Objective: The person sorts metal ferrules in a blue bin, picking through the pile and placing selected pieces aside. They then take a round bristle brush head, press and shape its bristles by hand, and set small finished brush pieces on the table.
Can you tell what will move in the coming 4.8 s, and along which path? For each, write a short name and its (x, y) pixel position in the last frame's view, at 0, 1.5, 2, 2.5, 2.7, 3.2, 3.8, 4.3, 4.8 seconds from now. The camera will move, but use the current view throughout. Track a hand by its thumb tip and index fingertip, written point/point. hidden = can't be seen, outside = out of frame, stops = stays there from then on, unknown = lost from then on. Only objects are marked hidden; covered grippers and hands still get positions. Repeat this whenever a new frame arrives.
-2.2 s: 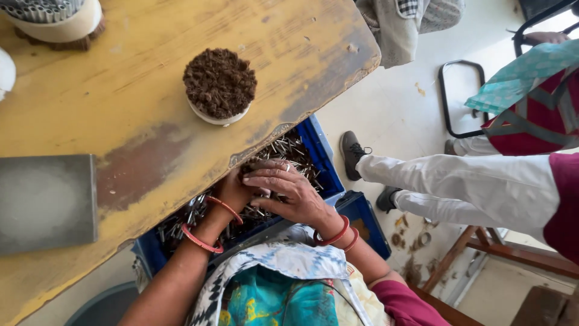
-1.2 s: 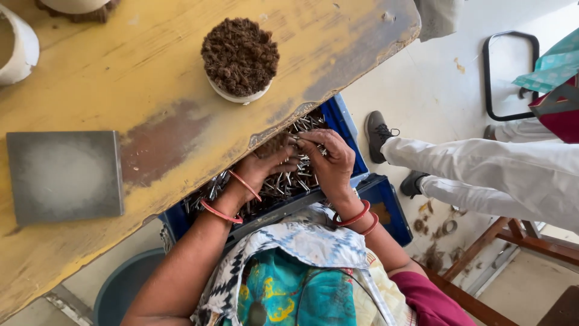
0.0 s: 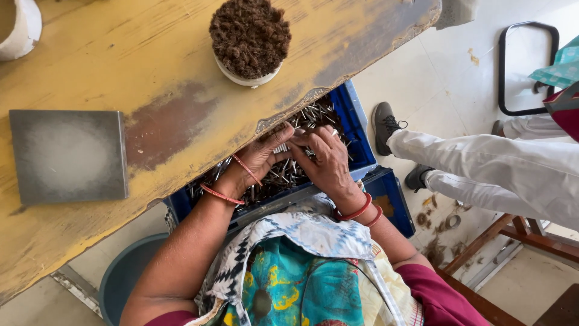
round brown bristle bundle in tape ring: (250, 41) (250, 41) (250, 41) (250, 41) (250, 41) (250, 41) (258, 31) (254, 40) (252, 42)
handful of small brush heads: (277, 143) (278, 136) (276, 145) (278, 144) (282, 147) (308, 147) outside (202, 6) (201, 13)
left hand: (286, 133)/(288, 125) (296, 142)/(299, 129) (287, 134)/(287, 125) (300, 162)/(302, 133) (302, 160)/(303, 139) (322, 156)/(310, 75) outside (231, 7)/(223, 19) (232, 11)/(226, 17)
right hand: (292, 149)/(294, 139) (312, 126)/(317, 131) (311, 135)/(315, 126) (282, 175)/(273, 130) (291, 178)/(278, 132) (317, 154)/(312, 129) (289, 64)/(284, 47) (271, 76)/(259, 65) (271, 66)/(261, 46)

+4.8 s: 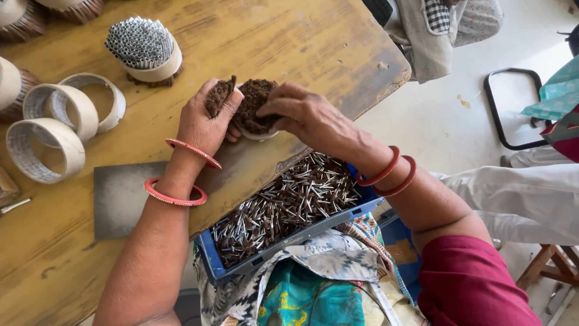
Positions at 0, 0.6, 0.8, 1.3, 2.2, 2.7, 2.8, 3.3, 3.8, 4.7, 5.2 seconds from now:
handful of small brush heads: (219, 97) (222, 96) (221, 97) (220, 97) (221, 99) (191, 84) (200, 91) (297, 89) (339, 57) (303, 71) (303, 71)
left hand: (240, 93)/(236, 96) (239, 93)/(234, 98) (240, 93)/(236, 95) (239, 93)/(233, 97) (240, 94)/(232, 94) (216, 81)/(207, 71) (233, 88)/(214, 62) (311, 115)/(302, 43) (324, 60)/(314, 47) (282, 147)/(259, 48) (284, 141)/(252, 52)
right hand: (272, 125)/(263, 113) (273, 141)/(247, 98) (265, 130)/(256, 117) (272, 130)/(275, 117) (271, 132)/(267, 126) (248, 153)/(238, 82) (253, 151)/(240, 86) (308, 94)/(307, 76) (353, 52)/(354, 48) (286, 123)/(275, 117) (287, 123)/(280, 113)

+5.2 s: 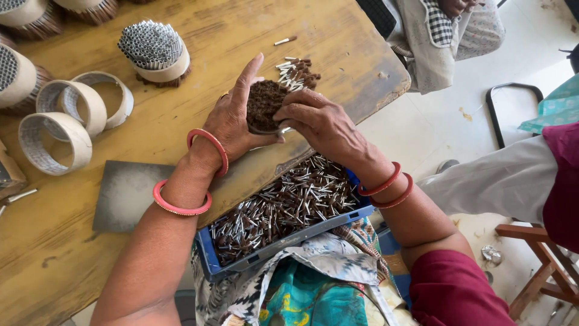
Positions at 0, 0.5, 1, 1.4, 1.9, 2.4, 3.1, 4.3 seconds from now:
round brown bristle bundle in tape ring: (267, 107) (271, 111) (270, 110) (270, 107) (266, 107) (260, 102) (236, 109) (252, 116)
small brush head with metal ferrule: hidden hidden hidden hidden hidden hidden (250, 130) (262, 139)
left hand: (283, 143)/(254, 56) (285, 145)/(259, 61) (281, 138)/(237, 52) (286, 139)/(222, 57) (278, 145)/(229, 56) (287, 105)/(285, 94) (219, 72)/(243, 72) (238, 78)/(256, 76)
right hand: (285, 125)/(279, 116) (290, 124)/(280, 123) (262, 180)/(248, 96) (262, 141)/(271, 51) (285, 113)/(302, 48) (330, 92)/(328, 78) (295, 118)/(297, 103) (268, 134)/(270, 97)

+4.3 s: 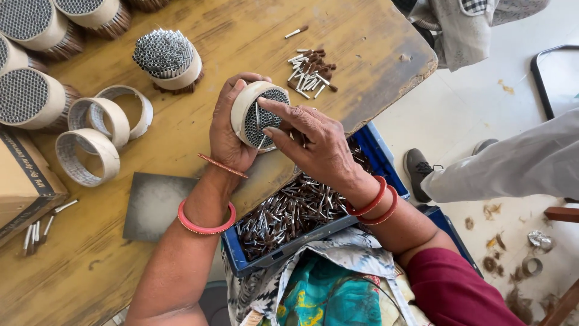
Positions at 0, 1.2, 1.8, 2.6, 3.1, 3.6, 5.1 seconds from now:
round brown bristle bundle in tape ring: (261, 115) (252, 112) (260, 118) (256, 103) (255, 104) (253, 106) (246, 100)
handful of small brush heads: (310, 72) (310, 72) (310, 72) (310, 72) (312, 74) (316, 79) (303, 99)
small brush head with metal ferrule: (261, 142) (268, 125) (365, 79) stops
left hand: (235, 82)/(252, 78) (226, 82)/(245, 77) (236, 86)/(256, 83) (276, 97)/(266, 75) (269, 94)/(263, 76) (267, 92)/(263, 78) (244, 95)/(237, 69)
right hand: (267, 136)/(264, 100) (270, 139)/(273, 124) (281, 113)/(293, 61) (352, 87)/(348, 68) (351, 84)/(313, 61) (334, 79)/(326, 72) (303, 106)/(297, 100)

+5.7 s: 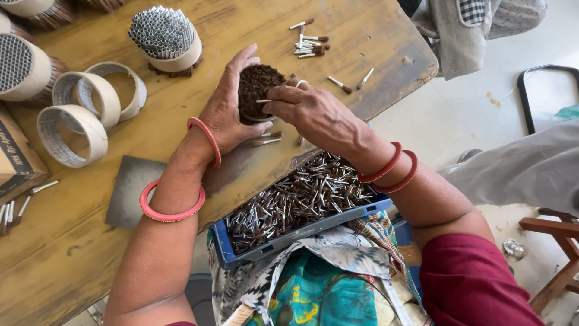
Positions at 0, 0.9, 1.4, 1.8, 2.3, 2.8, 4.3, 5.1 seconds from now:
round brown bristle bundle in tape ring: (261, 93) (264, 93) (261, 97) (261, 84) (262, 85) (269, 74) (268, 92) (273, 91)
handful of small brush heads: (273, 98) (272, 84) hidden hidden hidden hidden hidden hidden
small bunch of brush heads: (312, 46) (312, 46) (312, 46) (312, 46) (308, 63) (277, 96) hidden hidden
left hand: (272, 129)/(247, 45) (282, 124)/(237, 41) (281, 132)/(239, 43) (278, 121)/(229, 37) (282, 114)/(232, 39) (291, 117)/(282, 71) (283, 125)/(252, 46) (290, 127)/(248, 43)
right hand: (293, 113)/(269, 107) (285, 95)/(273, 88) (258, 155)/(250, 73) (313, 66)/(315, 13) (318, 68)/(318, 61) (297, 101)/(296, 91) (293, 118)/(276, 109) (278, 107)/(267, 71)

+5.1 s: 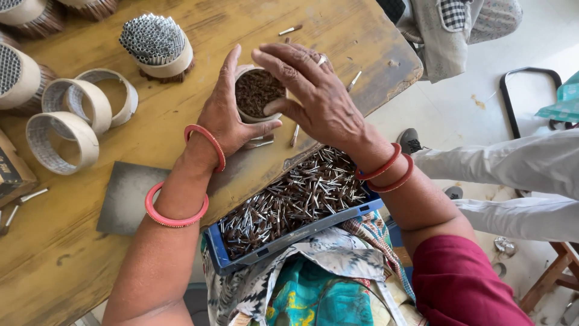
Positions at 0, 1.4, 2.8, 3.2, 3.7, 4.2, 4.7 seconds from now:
round brown bristle bundle in tape ring: (261, 93) (259, 82) (255, 82) (256, 84) (254, 85) stops
small brush head with metal ferrule: (354, 81) (341, 61) (316, 94) (304, 98) (305, 102) (305, 102) (303, 107)
small brush head with metal ferrule: (324, 75) (324, 75) hidden (312, 90) (307, 85) (301, 101) (300, 104)
small brush head with metal ferrule: (301, 83) (301, 83) (301, 83) (301, 83) (301, 83) (301, 83) (299, 98)
left hand: (279, 129)/(234, 47) (275, 98)/(219, 43) (275, 103)/(229, 46) (277, 108)/(234, 49) (274, 110)/(230, 53) (272, 108)/(230, 52) (270, 107)/(228, 54)
right hand: (266, 109)/(253, 73) (343, 62)/(346, 41) (319, 95)/(317, 89) (316, 94)/(298, 76) (315, 89)/(303, 86) (312, 92)/(304, 90) (309, 103)/(303, 94)

